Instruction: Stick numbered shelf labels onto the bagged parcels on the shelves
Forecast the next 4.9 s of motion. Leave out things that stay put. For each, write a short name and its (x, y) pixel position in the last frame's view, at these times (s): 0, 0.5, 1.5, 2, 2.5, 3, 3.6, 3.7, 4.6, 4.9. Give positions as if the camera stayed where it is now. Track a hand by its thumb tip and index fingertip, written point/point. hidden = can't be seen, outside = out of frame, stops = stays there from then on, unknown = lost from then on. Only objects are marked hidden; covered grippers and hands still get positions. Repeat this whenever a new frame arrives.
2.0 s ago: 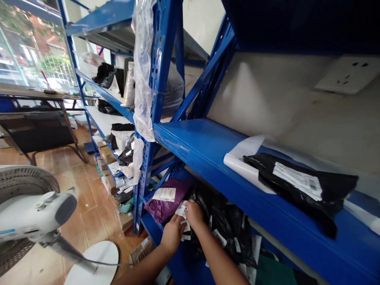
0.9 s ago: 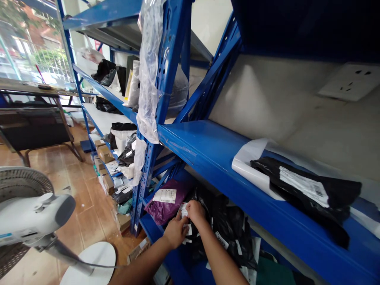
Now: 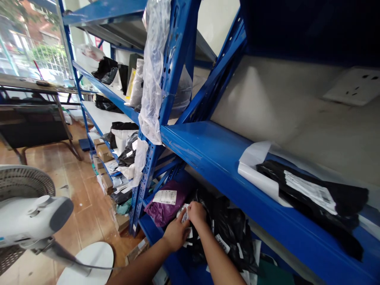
white number label 7007: (185, 211) (185, 210) (186, 208) (186, 208) (183, 188) (180, 203) stops
left hand: (186, 233)/(191, 223) (187, 233)/(190, 227) (185, 232)/(189, 223) (189, 232)/(191, 214) (187, 233)/(190, 215) (182, 228)/(188, 226) (182, 231)/(185, 235) (182, 230)/(186, 230) (186, 232)/(188, 236) (184, 237)/(186, 243)
right hand: (190, 206)/(189, 209) (191, 205)/(189, 207) (189, 206)/(187, 207) (187, 203)/(184, 208) (183, 187)/(182, 187) (189, 217)/(179, 202) stops

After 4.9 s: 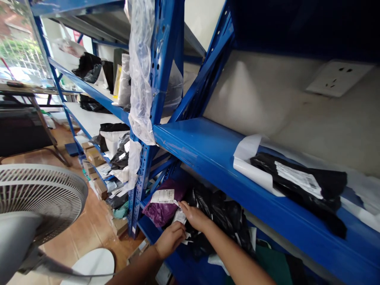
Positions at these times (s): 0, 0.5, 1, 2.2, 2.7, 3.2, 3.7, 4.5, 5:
white number label 7008: (187, 238) (185, 237) (183, 237) (177, 240) hidden hidden hidden hidden hidden
left hand: (185, 235)/(187, 240) (183, 240)/(184, 244) (182, 239)/(183, 240) (177, 240)/(177, 246) (182, 241)/(182, 247) (178, 244)/(178, 250) (169, 235)/(176, 217) (175, 235)/(180, 233) (174, 231)/(176, 236)
right hand: (188, 213)/(178, 203) (187, 212)/(177, 202) (188, 213)/(178, 202) (188, 219)/(177, 202) (188, 219)/(178, 202) (186, 221)/(177, 201) (186, 220)/(177, 200) (178, 199)/(177, 201) (175, 205)/(173, 195)

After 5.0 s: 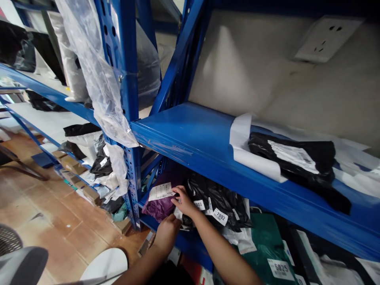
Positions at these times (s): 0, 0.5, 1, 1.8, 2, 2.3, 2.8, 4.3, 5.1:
white number label 7007: (174, 192) (169, 196) (170, 198) (173, 210) (177, 207) (176, 207) (180, 203) (207, 201) (186, 205)
white number label 7008: hidden (185, 231) (185, 234) (179, 235) (177, 235) (180, 232) hidden (187, 231) (181, 237)
left hand: (178, 224)/(181, 227) (178, 233)/(182, 235) (176, 239)/(181, 242) (175, 239)/(178, 237) (175, 237)/(176, 235) (176, 240)/(177, 235) (184, 254)/(188, 247) (182, 234)/(184, 228) (178, 238)/(179, 232)
right hand: (174, 199)/(171, 190) (181, 216)/(170, 199) (180, 216)/(169, 201) (189, 246)/(174, 211) (179, 237)/(177, 207) (181, 234)/(177, 207) (181, 234)/(179, 204) (200, 220)/(207, 204) (187, 209)/(190, 209)

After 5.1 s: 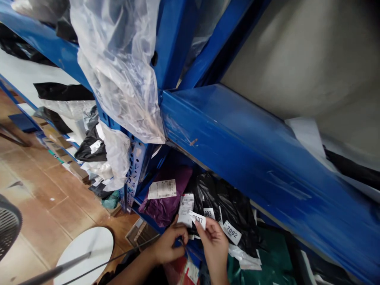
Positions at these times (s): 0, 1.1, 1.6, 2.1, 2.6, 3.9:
white number label 7007: (198, 219) (190, 223) (190, 222) (192, 226) hidden (191, 222)
white number label 7008: (185, 253) (185, 253) (183, 257) (182, 261) (180, 264) (164, 217)
left hand: (181, 253)/(183, 247) (177, 255)/(185, 250) (177, 260)/(185, 254) (179, 256)/(183, 251) (172, 260)/(177, 256) (156, 213)/(155, 204)
right hand: (198, 223)/(200, 221) (192, 226)/(191, 221) (196, 220)/(193, 222) (199, 218)/(209, 209) (190, 236)/(186, 221) (171, 217)/(168, 219)

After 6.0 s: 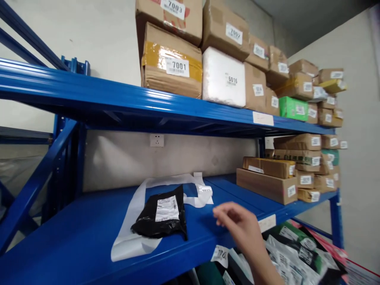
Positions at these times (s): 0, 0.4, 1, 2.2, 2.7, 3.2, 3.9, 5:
black bagged parcel with white shipping label: (163, 213) (165, 214) (163, 229) hidden hidden outside outside outside
long white strip of numbered labels: (178, 180) (184, 184) (203, 200) hidden (185, 205) (192, 206) stops
right hand: (214, 211)/(215, 218) (204, 194)/(207, 191) (236, 192)/(233, 183) unknown

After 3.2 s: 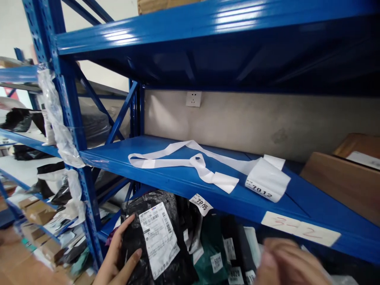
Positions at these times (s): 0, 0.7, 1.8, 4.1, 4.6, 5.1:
black bagged parcel with white shipping label: (156, 237) (160, 243) (155, 249) hidden hidden (123, 216)
left hand: (138, 242)/(131, 215) (136, 251)/(141, 217) (132, 256)/(136, 221) unknown
right hand: (248, 242)/(255, 245) (204, 212)/(207, 210) (206, 212)/(207, 214) (203, 212)/(210, 213) (202, 216)/(215, 214) (202, 222)/(204, 232)

